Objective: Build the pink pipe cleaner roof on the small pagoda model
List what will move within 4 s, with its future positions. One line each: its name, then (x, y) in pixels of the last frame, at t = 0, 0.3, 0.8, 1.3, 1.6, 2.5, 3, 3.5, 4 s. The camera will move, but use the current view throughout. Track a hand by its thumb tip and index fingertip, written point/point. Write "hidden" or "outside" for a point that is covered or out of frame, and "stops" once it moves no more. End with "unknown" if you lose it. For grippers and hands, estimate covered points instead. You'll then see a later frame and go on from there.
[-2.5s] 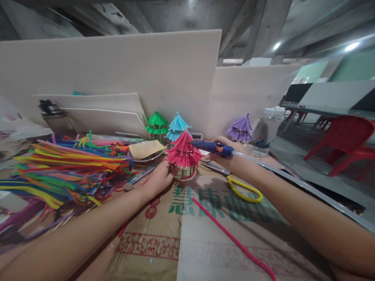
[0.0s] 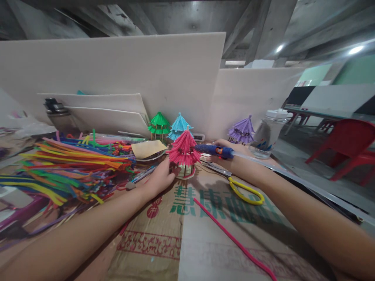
blue hot glue gun: (214, 150) (215, 150) (215, 150) (215, 150) (215, 151) (228, 136) (212, 143) stops
right hand: (209, 157)/(211, 152) (210, 158)/(211, 152) (208, 157)/(211, 152) (208, 157)/(211, 151) (208, 159)/(212, 153) (219, 143)/(220, 147) (209, 147)/(209, 147) (220, 153)/(222, 154) (201, 211)/(206, 212)

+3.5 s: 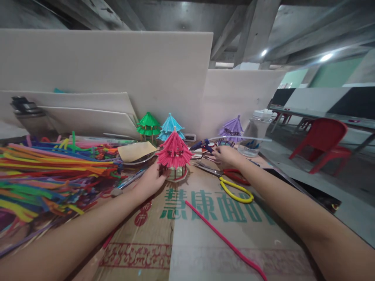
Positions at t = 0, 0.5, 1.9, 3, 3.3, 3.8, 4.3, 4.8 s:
pink-roofed pagoda model: (175, 157) (175, 156) (180, 160) (182, 161) stops
pink pipe cleaner: (225, 240) (226, 235) (200, 194) (192, 189) (193, 193) (191, 194) (188, 195) (191, 198)
left hand: (169, 170)/(172, 165) (171, 170)/(171, 161) (176, 177)/(179, 165) (176, 178)/(181, 163) (177, 178)/(182, 164) (176, 178)/(182, 169) stops
right hand: (211, 153)/(214, 154) (192, 214)/(197, 214) (189, 157)/(194, 165) (187, 161)/(198, 173) (187, 164)/(187, 174) (184, 166)/(184, 176) (183, 170)/(184, 177) (185, 170)/(186, 178)

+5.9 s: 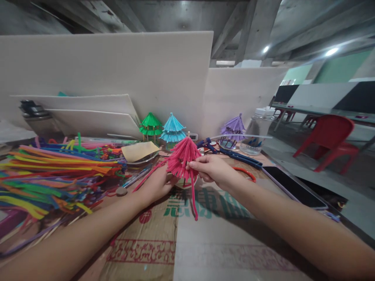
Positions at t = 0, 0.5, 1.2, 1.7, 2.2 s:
left hand: (178, 178)/(185, 166) (179, 177)/(181, 175) (178, 178)/(181, 175) unknown
right hand: (186, 165)/(192, 172) (201, 156)/(195, 155) (198, 162)/(187, 156) (201, 158)/(190, 153) (201, 160)/(187, 156)

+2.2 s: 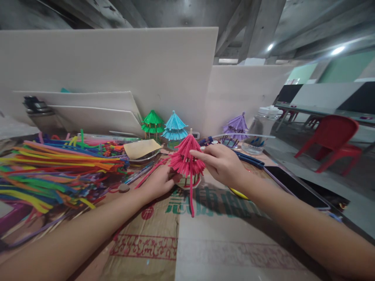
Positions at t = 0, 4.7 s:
pink pipe cleaner: (191, 186) (179, 203)
right hand: (203, 158)/(190, 154) (215, 180)/(220, 178)

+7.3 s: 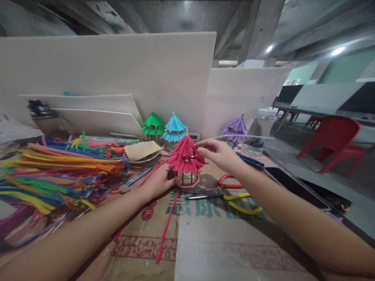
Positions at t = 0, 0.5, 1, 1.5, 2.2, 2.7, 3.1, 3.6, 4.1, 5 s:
left hand: (181, 177)/(180, 171) (180, 174)/(182, 166) (181, 174)/(183, 166) (180, 174)/(183, 166) (181, 175)/(183, 167) (181, 175)/(183, 168) (180, 174)/(183, 164) unknown
right hand: (198, 149)/(194, 147) (193, 154)/(188, 150) (192, 150)/(192, 153) (196, 149)/(193, 156) (191, 160)/(198, 154) (189, 163)/(198, 156) (195, 153)/(193, 157) (189, 155)/(195, 163) (190, 155)/(194, 161) (200, 151)/(198, 146)

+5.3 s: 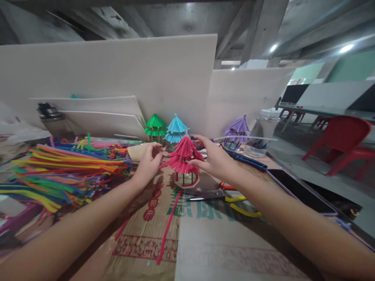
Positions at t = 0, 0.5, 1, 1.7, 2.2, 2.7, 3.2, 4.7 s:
left hand: (161, 152)/(161, 147) (189, 131)/(187, 135) (191, 135)/(190, 138) (190, 135)/(190, 138) (192, 140)/(190, 138) (189, 133)/(187, 130) (199, 136)/(192, 138) (197, 128)/(193, 136)
right hand: (188, 161)/(192, 137) (192, 146)/(197, 150) (195, 145)/(197, 147) (188, 157)/(191, 150) (188, 159)/(195, 149) (201, 142)/(199, 146) (201, 139)/(191, 138) (203, 144)/(188, 130)

